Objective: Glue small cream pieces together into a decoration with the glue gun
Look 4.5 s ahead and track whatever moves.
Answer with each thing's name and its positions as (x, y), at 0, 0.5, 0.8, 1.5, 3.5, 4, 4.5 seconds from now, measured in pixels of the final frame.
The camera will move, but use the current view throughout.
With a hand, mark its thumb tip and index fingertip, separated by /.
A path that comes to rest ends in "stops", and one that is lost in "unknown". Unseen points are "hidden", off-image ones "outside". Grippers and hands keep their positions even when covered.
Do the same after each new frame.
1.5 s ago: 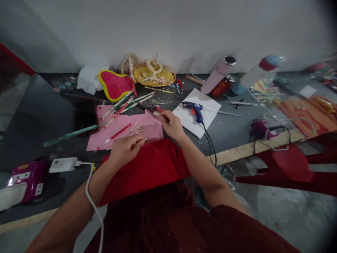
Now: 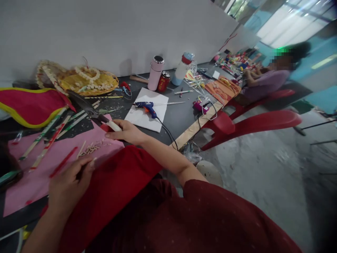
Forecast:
pruning shears with red and cream handles: (97, 117) (95, 131) (87, 141) (80, 148) (89, 147) (86, 148) (105, 129)
small cream stick piece: (94, 160) (74, 158) (54, 155) (57, 157) hidden hidden hidden
right hand: (103, 137)/(110, 131) (115, 140)/(101, 133) (116, 145)/(101, 140) (114, 148)/(99, 144) (113, 144)/(93, 136) (109, 147)/(93, 139) (111, 138)/(109, 121)

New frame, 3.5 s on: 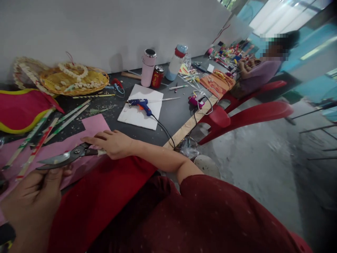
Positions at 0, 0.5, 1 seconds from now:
pruning shears with red and cream handles: (77, 152) (77, 153) (100, 129)
right hand: (105, 146)/(83, 139) (102, 149)/(83, 142) (104, 139)/(100, 122)

